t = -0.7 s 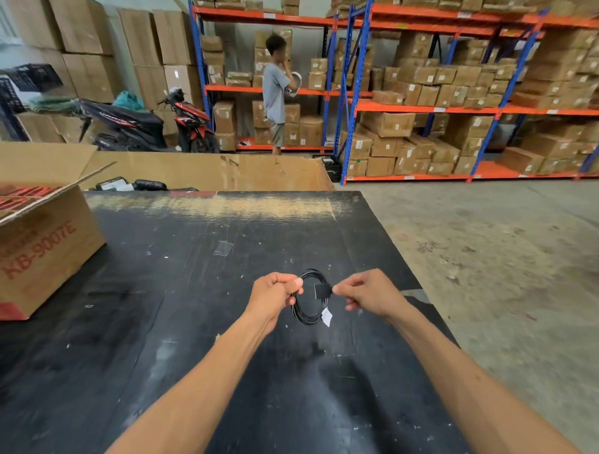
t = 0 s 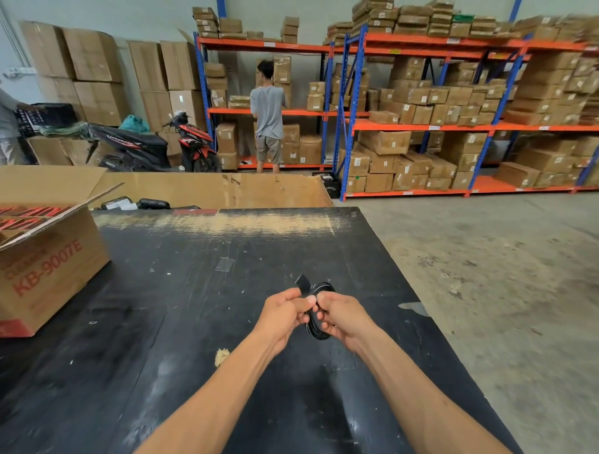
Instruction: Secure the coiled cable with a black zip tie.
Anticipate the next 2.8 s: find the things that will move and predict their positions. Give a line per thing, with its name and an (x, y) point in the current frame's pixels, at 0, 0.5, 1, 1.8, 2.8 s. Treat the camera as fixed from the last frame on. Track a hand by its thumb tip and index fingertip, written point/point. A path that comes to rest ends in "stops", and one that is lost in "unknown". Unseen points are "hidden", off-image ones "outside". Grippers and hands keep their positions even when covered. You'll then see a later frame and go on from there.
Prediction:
coiled black cable with white tag: (319, 310) (314, 329) (314, 341) (320, 322) (379, 337)
left hand: (314, 303)/(312, 301) (305, 306)/(318, 314) (308, 318)/(303, 329) (306, 328)/(309, 312) (352, 336)/(352, 329)
right hand: (320, 304)/(312, 304) (322, 306)/(315, 299) (318, 315)/(320, 312) (346, 304)/(341, 304) (409, 335)/(409, 332)

